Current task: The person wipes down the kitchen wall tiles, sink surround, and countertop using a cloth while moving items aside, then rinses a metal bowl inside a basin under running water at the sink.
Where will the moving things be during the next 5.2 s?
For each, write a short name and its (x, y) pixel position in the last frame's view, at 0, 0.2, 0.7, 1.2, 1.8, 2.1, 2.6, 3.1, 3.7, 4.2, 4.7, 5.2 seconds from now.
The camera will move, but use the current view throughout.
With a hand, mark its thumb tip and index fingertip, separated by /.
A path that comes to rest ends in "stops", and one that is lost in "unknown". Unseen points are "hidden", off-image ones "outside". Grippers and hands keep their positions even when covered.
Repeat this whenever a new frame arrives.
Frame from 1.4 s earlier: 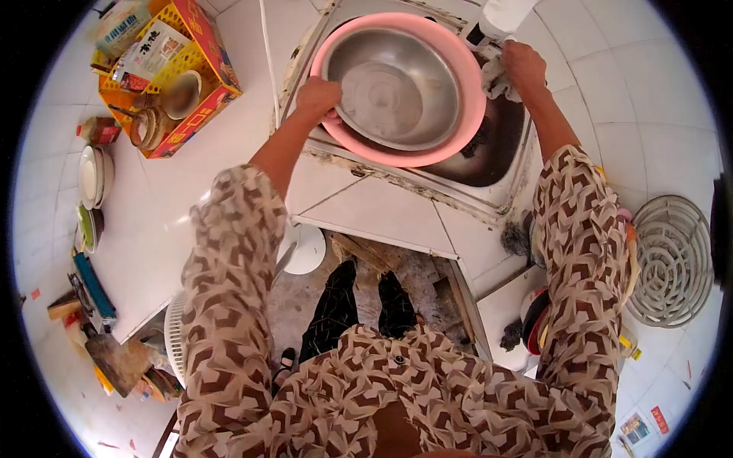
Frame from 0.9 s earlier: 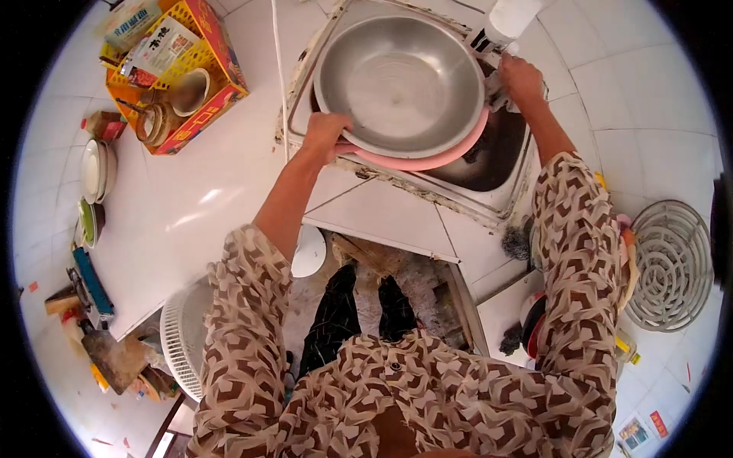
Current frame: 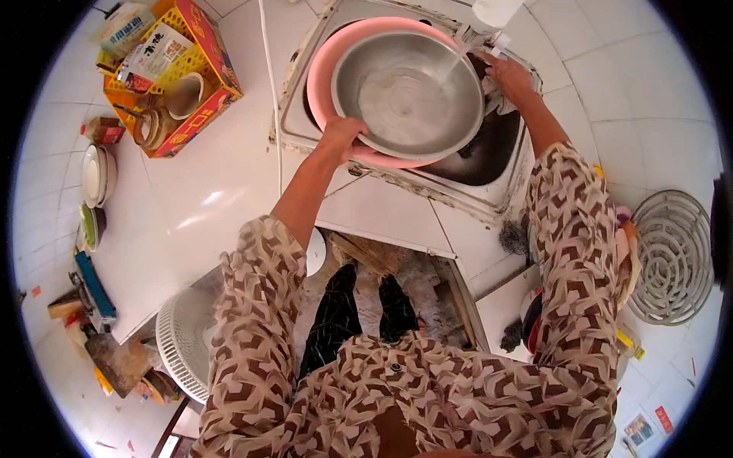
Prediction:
gray cleaning cloth: (497, 96) (502, 124) (490, 261) (456, 231) (453, 236) (455, 225) (464, 235) (459, 240) (459, 242) (461, 243) (463, 240) (464, 238)
left hand: (366, 129)/(365, 127) (370, 129)/(368, 125) (377, 131)/(371, 124) (372, 124)/(367, 120) (372, 127)/(369, 123) (379, 132)/(375, 127) (374, 136)/(368, 131) (375, 139)/(374, 133) (374, 132)/(375, 129) (377, 134)/(377, 131) stops
right hand: (488, 70)/(484, 54) (514, 98)/(515, 84) (534, 258)/(520, 239) (423, 246)/(428, 221) (400, 246)/(399, 221) (421, 247)/(422, 219) (420, 242)/(436, 214) stops

